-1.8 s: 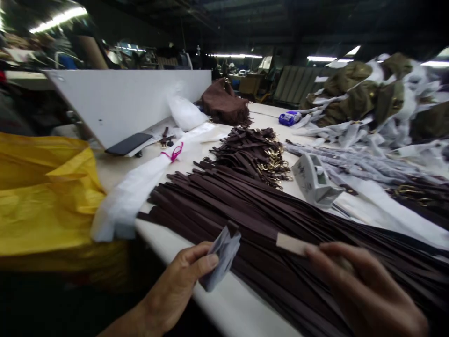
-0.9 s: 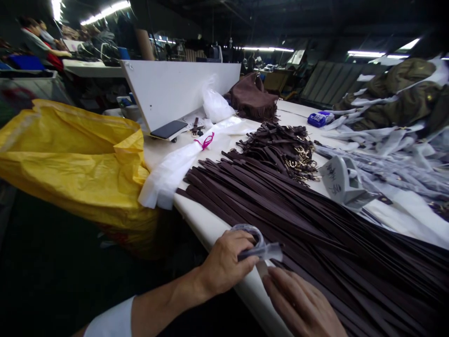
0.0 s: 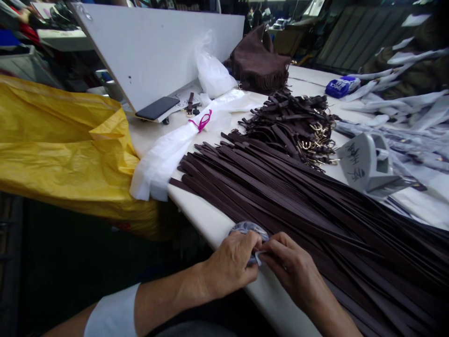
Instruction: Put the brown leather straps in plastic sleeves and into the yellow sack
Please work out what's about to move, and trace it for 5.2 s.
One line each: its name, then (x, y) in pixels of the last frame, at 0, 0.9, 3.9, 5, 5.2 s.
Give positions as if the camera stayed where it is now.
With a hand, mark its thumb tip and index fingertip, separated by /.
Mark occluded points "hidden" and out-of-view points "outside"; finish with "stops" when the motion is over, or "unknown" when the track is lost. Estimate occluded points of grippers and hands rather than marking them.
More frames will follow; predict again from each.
piece of clear tape: hidden hidden (426, 192) (263, 262) (269, 265)
right hand: (265, 255)/(260, 257) (267, 253)/(262, 259) (416, 200)/(418, 210) (273, 265)/(275, 269) (293, 268)/(288, 270)

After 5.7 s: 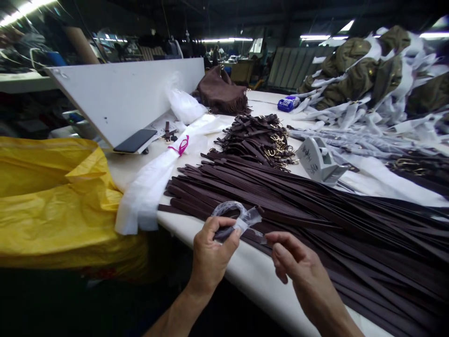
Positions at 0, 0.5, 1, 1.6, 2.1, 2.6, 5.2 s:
coiled brown strap in plastic sleeve: (234, 219) (236, 220) (252, 234) (257, 250) (256, 240) (252, 243) hidden
piece of clear tape: (254, 234) (255, 241) (254, 238) (257, 251) (258, 250) (251, 250) hidden
left hand: (236, 230)/(234, 226) (242, 235)/(243, 230) (249, 238)/(242, 233) (255, 253)/(251, 248) (253, 253)/(250, 249) (252, 255)/(246, 242) (244, 196)/(245, 192)
right hand: (275, 243)/(268, 242) (265, 257)/(270, 269) (258, 248)/(265, 262) (257, 249)/(266, 267) (263, 255)/(257, 253) (260, 249)/(248, 246) (342, 220)/(340, 214)

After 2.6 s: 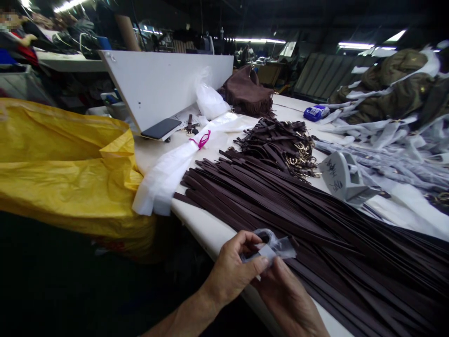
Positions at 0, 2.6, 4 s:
long brown leather strap: hidden (312, 221) (353, 229)
left hand: (268, 259)/(261, 244) (268, 198)/(268, 194) (236, 169)/(234, 171)
right hand: (277, 255)/(263, 249) (369, 244)/(366, 238) outside/(426, 274)

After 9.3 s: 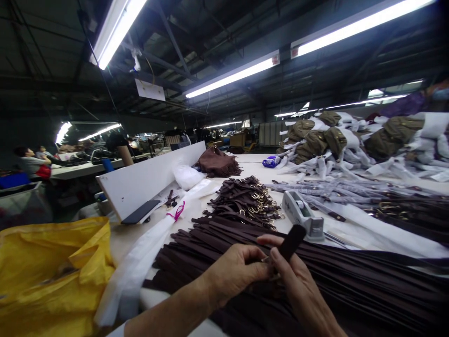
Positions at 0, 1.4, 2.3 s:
long brown leather strap: (288, 248) (280, 242) (284, 239)
short brown strap with gold buckle: (269, 270) (244, 266) (257, 270)
left hand: (278, 268)/(273, 273) (249, 266)/(248, 266) (257, 244)/(251, 244)
right hand: (271, 250)/(262, 240) (273, 242)/(262, 245) (274, 251)/(274, 253)

